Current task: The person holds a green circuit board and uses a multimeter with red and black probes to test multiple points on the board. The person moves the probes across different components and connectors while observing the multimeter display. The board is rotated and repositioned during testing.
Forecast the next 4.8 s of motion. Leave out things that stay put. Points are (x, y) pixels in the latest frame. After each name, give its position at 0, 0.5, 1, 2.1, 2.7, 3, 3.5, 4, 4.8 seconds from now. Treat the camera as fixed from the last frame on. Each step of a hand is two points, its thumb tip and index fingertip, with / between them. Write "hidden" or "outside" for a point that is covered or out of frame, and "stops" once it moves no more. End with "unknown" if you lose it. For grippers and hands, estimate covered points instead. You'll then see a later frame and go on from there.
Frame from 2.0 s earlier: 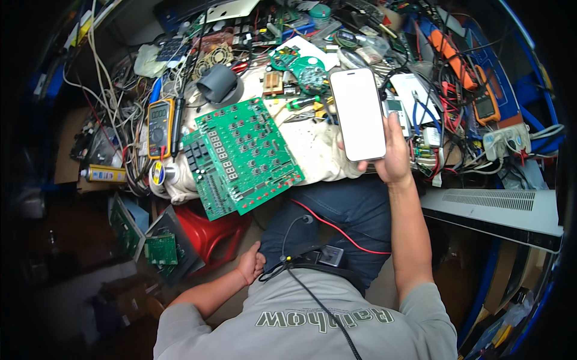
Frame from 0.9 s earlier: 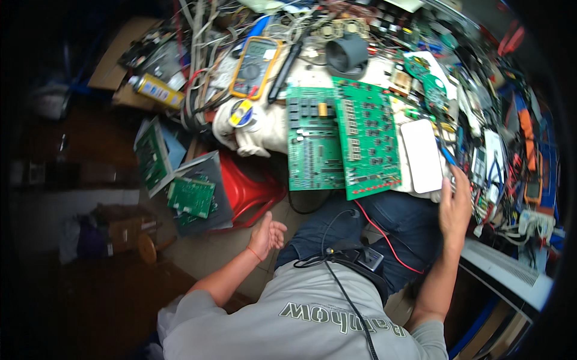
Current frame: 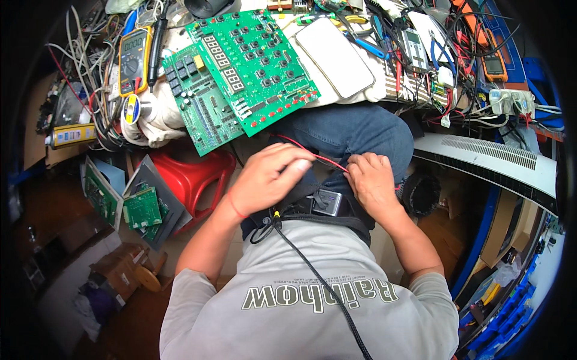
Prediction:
smartphone with white screen: (334, 58) (334, 58) (334, 58) (334, 58) (334, 58) (334, 58) (328, 59) (358, 45) (367, 1)
green circuit board with buttons and digit displays: (254, 69) (254, 69) (254, 69) (246, 86) (241, 86) (239, 86) (243, 86) (244, 85) (251, 82)
red multimeter probe: hidden hidden (335, 60) (305, 30) (302, 42) (303, 47) (359, 65) (401, 53) (307, 7)
black multimeter probe: hidden hidden (337, 85) outside (223, 7) (230, 8) (223, 9) (220, 11) (219, 13)
left hand: (305, 168)/(309, 161) (321, 183)/(318, 185) (307, 110)/(308, 61) outside (249, 0)/(251, 4) (256, 1)/(256, 2) (249, 3)/(249, 3) stops
right hand: (347, 177)/(351, 168) (451, 120)/(453, 106) (362, 149)/(321, 85) (298, 30)/(299, 15) (293, 49)/(296, 31) (294, 56)/(298, 36) (334, 98)/(344, 65) (360, 84)/(387, 49) (315, 13)/(309, 4)

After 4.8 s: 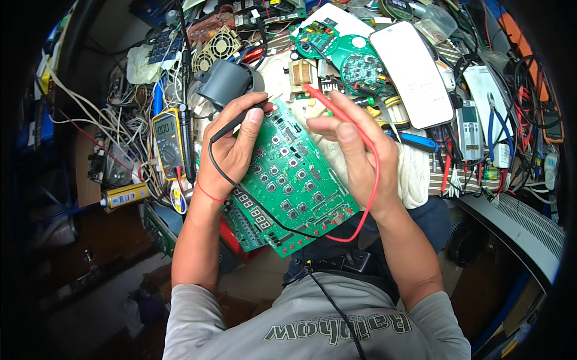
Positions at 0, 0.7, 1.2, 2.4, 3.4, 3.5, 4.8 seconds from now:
red multimeter probe: (332, 107) (344, 133) (349, 140) (345, 142) (343, 141) stops
black multimeter probe: (234, 123) (237, 123) (235, 126) (236, 127) (234, 128) (235, 128) (248, 129)
left hand: (259, 110)/(265, 96) (264, 112)/(268, 97) (266, 113)/(269, 99) (265, 113)/(268, 98) (264, 114)/(266, 101) (264, 114)/(266, 102) (275, 129)/(273, 120)
right hand: (341, 124)/(336, 95) (318, 130)/(312, 121) (318, 137)/(315, 134) (313, 139)/(312, 136) stops

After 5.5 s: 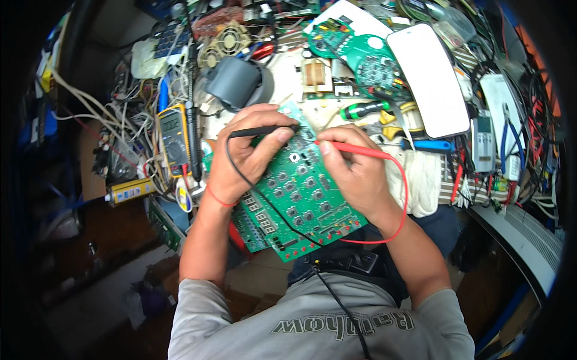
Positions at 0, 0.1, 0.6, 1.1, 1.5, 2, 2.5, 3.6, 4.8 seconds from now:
red multimeter probe: (353, 148) (357, 148) (358, 148) (359, 148) (358, 147) (358, 147) (353, 149) (357, 149) (375, 171)
black multimeter probe: (260, 130) (264, 129) (273, 126) (271, 126) (271, 126) (271, 127) (261, 129) (268, 127) (251, 129)
right hand: (324, 147)/(323, 140) (326, 145)/(325, 138) (330, 145)/(328, 136) (330, 145)/(328, 137) (329, 145)/(327, 136) (327, 145)/(326, 136) (322, 148)/(322, 140) (326, 145)/(325, 137) (341, 156)/(341, 141)

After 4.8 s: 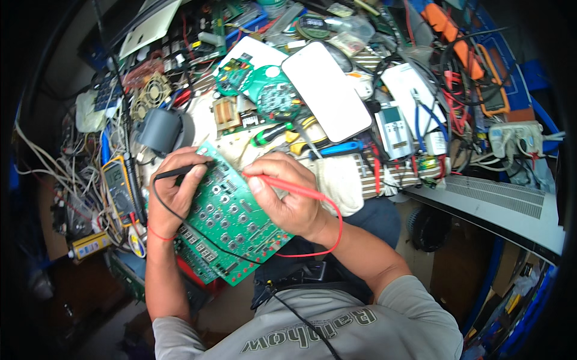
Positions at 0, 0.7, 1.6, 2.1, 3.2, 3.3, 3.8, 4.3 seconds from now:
red multimeter probe: (286, 185) (380, 132) stops
left hand: (202, 168)/(204, 160) (190, 162)/(194, 151) stops
right hand: (253, 180)/(250, 167) (350, 125)/(378, 94) (351, 130)/(379, 92) (355, 126)/(382, 89) (351, 128)/(378, 93) stops

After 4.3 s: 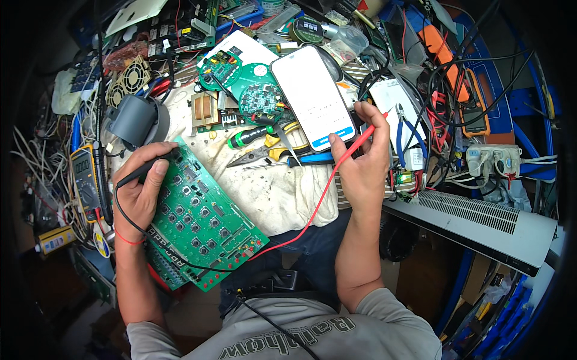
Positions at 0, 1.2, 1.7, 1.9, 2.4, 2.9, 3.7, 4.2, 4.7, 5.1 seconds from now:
red multimeter probe: (361, 140) (361, 139) (387, 155) (397, 161) (359, 200) (254, 200) (254, 204) stops
right hand: (334, 138)/(364, 105) (334, 138)/(361, 106) (368, 129)/(394, 110) (385, 133)/(403, 116) (328, 204)/(341, 174) (228, 198)/(226, 172) (229, 198)/(226, 185) (229, 199)/(228, 189) stops

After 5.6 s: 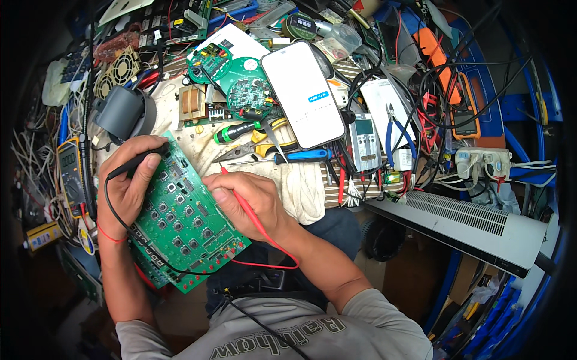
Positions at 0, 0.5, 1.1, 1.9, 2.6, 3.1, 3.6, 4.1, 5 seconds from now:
red multimeter probe: (243, 202) (298, 202) (312, 175) (319, 197) (324, 147) (329, 158) (328, 175) (274, 229) (269, 230)
black multimeter probe: (132, 164) (131, 163) (138, 154) (140, 152) (141, 153) (141, 153) (143, 153) (148, 151) (141, 191)
metal tweezers: (275, 142) (275, 142) (277, 137) (253, 168) (253, 174) stops
left hand: (156, 155)/(158, 143) (153, 154)/(157, 143) (159, 151)/(161, 140) (162, 149)/(163, 139) (161, 149)/(163, 139) (162, 149)/(163, 139) (162, 150)/(163, 140) (165, 149)/(166, 138) (168, 182)/(163, 161)
right hand: (214, 193)/(215, 184) (271, 186)/(268, 170) (297, 158)/(299, 149) (284, 176)/(295, 156) (301, 140)/(315, 125) (305, 149)/(318, 137) (296, 161)/(310, 146) (246, 228)/(252, 214) (248, 241)/(251, 228)

